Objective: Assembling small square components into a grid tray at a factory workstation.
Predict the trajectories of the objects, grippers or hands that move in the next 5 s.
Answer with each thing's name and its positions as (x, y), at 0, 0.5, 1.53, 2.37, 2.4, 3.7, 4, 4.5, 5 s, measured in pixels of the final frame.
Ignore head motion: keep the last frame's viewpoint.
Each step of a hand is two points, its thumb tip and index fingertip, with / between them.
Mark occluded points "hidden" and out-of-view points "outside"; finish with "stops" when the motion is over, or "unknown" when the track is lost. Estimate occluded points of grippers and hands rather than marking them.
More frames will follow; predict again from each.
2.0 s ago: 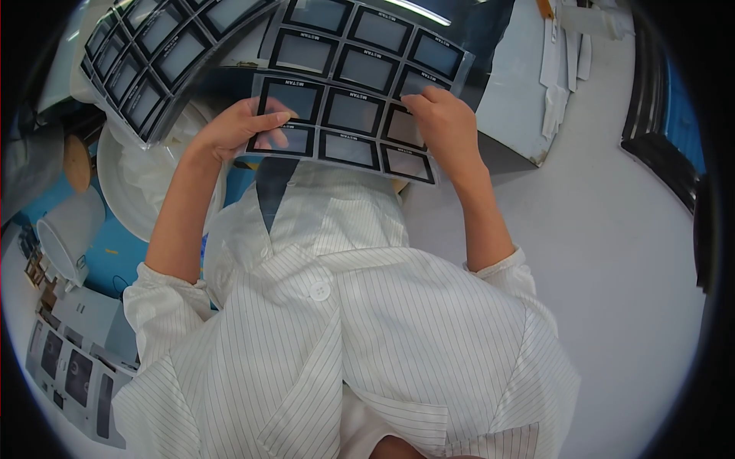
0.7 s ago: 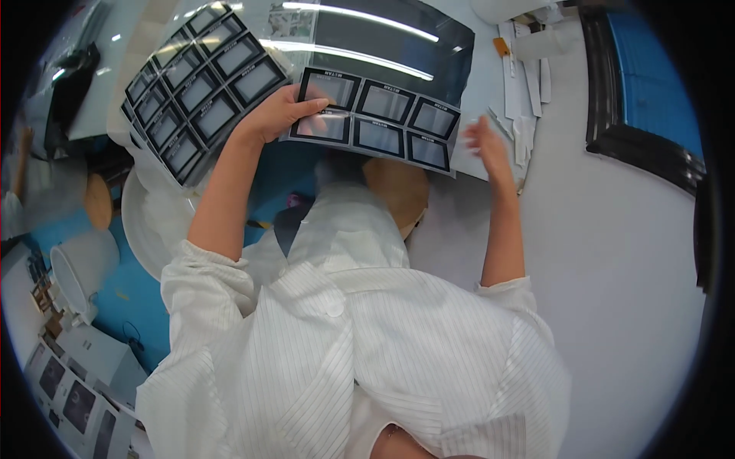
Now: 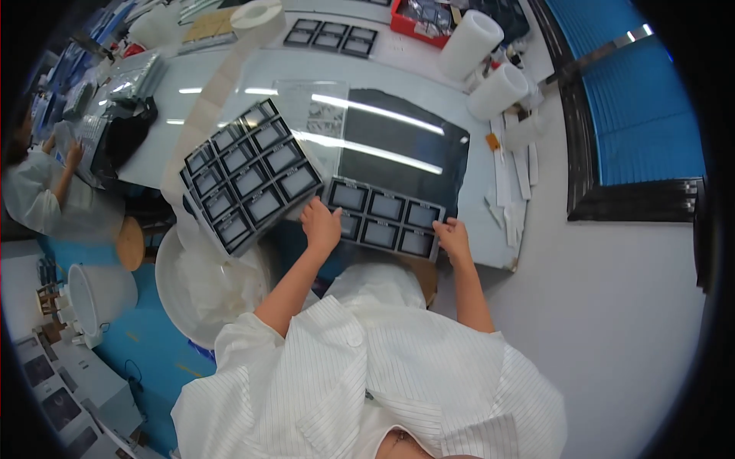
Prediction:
six-panel black-framed plastic sheets: (384, 219) (402, 213) (345, 41) (328, 40) stops
twelve-panel black-framed plastic sheet: (246, 172) (246, 172) (246, 172) (249, 173) (248, 174) (420, 167) (420, 175) (416, 180) (419, 190)
left hand: (337, 210)/(316, 198) (357, 213)/(341, 205) (324, 169)/(321, 160) (207, 193)/(189, 194) (198, 198)/(180, 201) (406, 229)/(406, 234) (397, 210)/(397, 204) (401, 224)/(397, 222) (382, 207)/(379, 215)
right hand: (433, 222)/(442, 220) (448, 202)/(450, 189) (378, 40)/(387, 37) (279, 103)/(286, 102) (283, 99)/(289, 100) (431, 214)/(431, 203) (427, 225)/(427, 221) (424, 209)/(423, 201) (409, 198)/(415, 196)

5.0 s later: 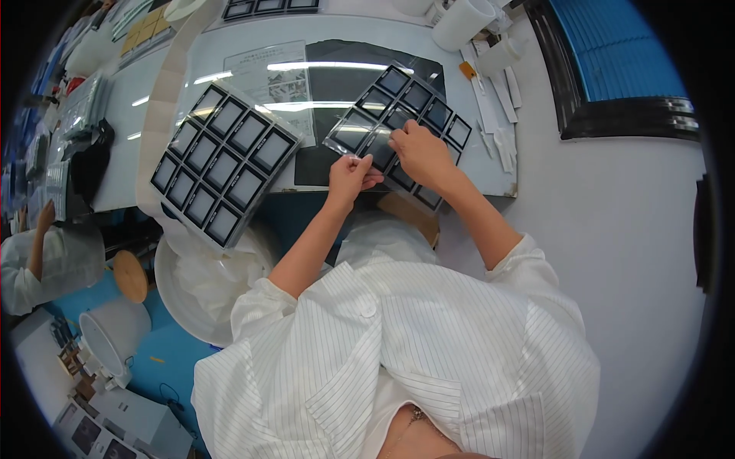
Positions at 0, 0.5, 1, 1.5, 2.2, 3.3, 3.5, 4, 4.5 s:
twelve-panel black-framed plastic sheet: (402, 131) (388, 128) (392, 128) (392, 128) (419, 138) (399, 155) (397, 155) (386, 148) (389, 146)
left hand: (368, 156)/(367, 165) (356, 164)/(348, 144) (363, 163)/(358, 138) (357, 155)/(346, 129) (389, 155)/(393, 147) (364, 171)/(370, 160) (358, 174)/(357, 171) (392, 174)/(384, 137) (390, 167)/(382, 133)
right hand: (395, 141)/(401, 138) (355, 169)/(363, 172) (364, 156)/(368, 159) (359, 164)/(364, 168) (406, 168)/(408, 152) (435, 146)/(409, 132) (429, 128)/(404, 116) (376, 166)/(363, 143) (389, 150)/(376, 121)

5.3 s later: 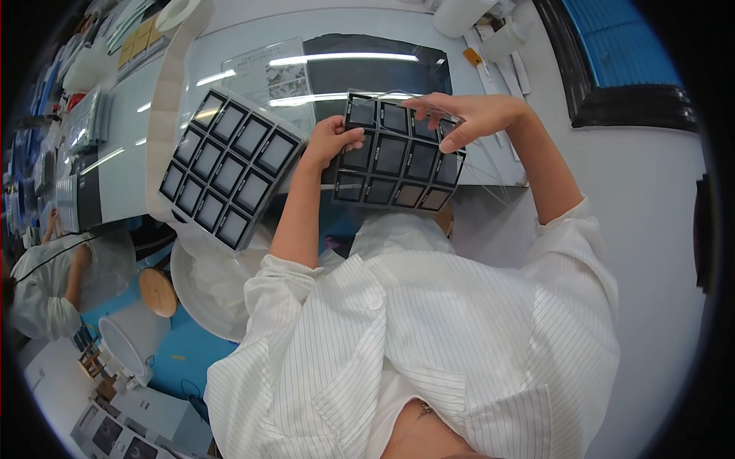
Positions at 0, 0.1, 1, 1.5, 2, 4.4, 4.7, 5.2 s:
twelve-panel black-framed plastic sheet: (402, 157) (403, 157) (397, 156) (394, 158) (394, 156) (358, 207) (408, 143) (392, 156)
clear plastic trim lattice: (465, 149) (458, 140) (457, 151) (452, 154) (479, 104) hidden hidden hidden
left hand: (362, 133)/(359, 130) (362, 135)/(359, 132) (358, 141)/(349, 133) (393, 163)/(378, 132) (402, 169)/(388, 135) (293, 328)/(294, 328) (353, 249)/(350, 242) (388, 209)/(386, 222)
right hand: (444, 152)/(409, 106) (446, 152)/(411, 107) (434, 145)/(398, 109) (416, 141)/(387, 109) (455, 69)/(426, 51) (341, 232)/(340, 225) (399, 74)/(405, 70) (398, 99)/(406, 97)

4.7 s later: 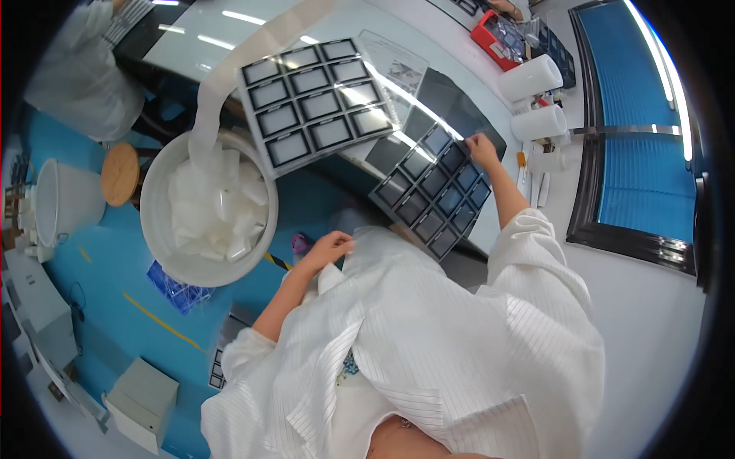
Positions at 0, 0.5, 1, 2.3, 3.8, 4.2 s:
twelve-panel black-framed plastic sheet: (434, 190) (424, 190) (445, 143) (443, 68) stops
twelve-panel black-framed plastic sheet: (315, 101) (315, 101) (315, 101) (308, 102) (412, 111) (454, 182)
left hand: (352, 246)/(348, 241) (395, 231)/(382, 243) (399, 232)/(389, 228) (358, 100)/(352, 87) (339, 128)/(334, 122) (421, 208)/(422, 212)
right hand: (462, 137)/(466, 137) (451, 154)/(457, 156) (483, 120)/(483, 123) (363, 64)/(365, 58) (463, 56)/(457, 51) (429, 193)/(437, 180)

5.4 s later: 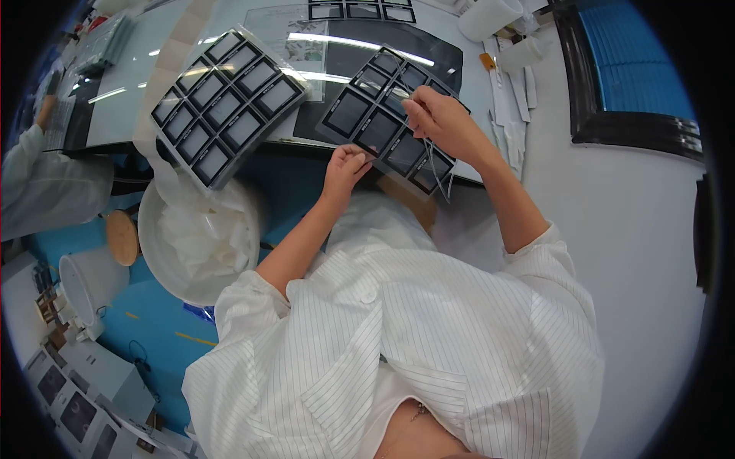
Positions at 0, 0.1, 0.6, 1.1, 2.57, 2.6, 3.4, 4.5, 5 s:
twelve-panel black-framed plastic sheet: (393, 120) (396, 121) (427, 110) (437, 91) (416, 95) (416, 94) (413, 78) hidden (387, 116)
clear plastic trim lattice: (435, 161) (438, 165) (451, 92) (481, 69) (452, 62) (451, 62) hidden (425, 102) (419, 104)
left hand: (361, 148)/(363, 151) (369, 136)/(372, 139) (418, 104)/(421, 80) (425, 92)/(427, 62) (407, 106)/(412, 76) (406, 107)/(411, 80) (398, 117)/(414, 119) unknown
right hand: (406, 106)/(416, 114) (405, 115)/(415, 116) (446, 75)/(451, 61) (481, 35)/(467, 17) (457, 34)/(470, 30) (458, 36)/(469, 31) (448, 27)/(444, 20) (397, 71)/(397, 72) (401, 81)/(402, 81)

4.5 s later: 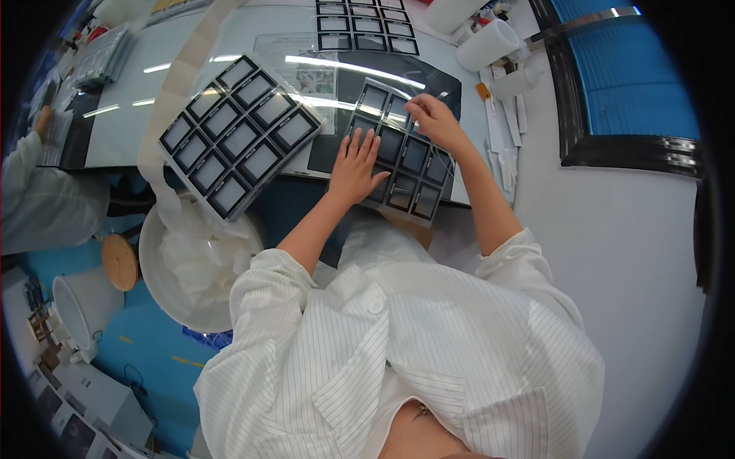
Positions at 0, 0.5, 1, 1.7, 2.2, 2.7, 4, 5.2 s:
twelve-panel black-framed plastic sheet: hidden (396, 151) (411, 152) (412, 154) (420, 142) (431, 128) (454, 47) (475, 111)
clear plastic trim lattice: (431, 138) (428, 143) (428, 98) (466, 93) (449, 93) (486, 95) (485, 71) (471, 225)
right hand: (406, 108)/(405, 109) (412, 121)/(412, 120) (407, 120)/(422, 107) (417, 103)/(424, 93) (452, 82)/(450, 83) (495, 62)/(497, 68) (475, 54)/(477, 52) (565, 77)/(589, 26)

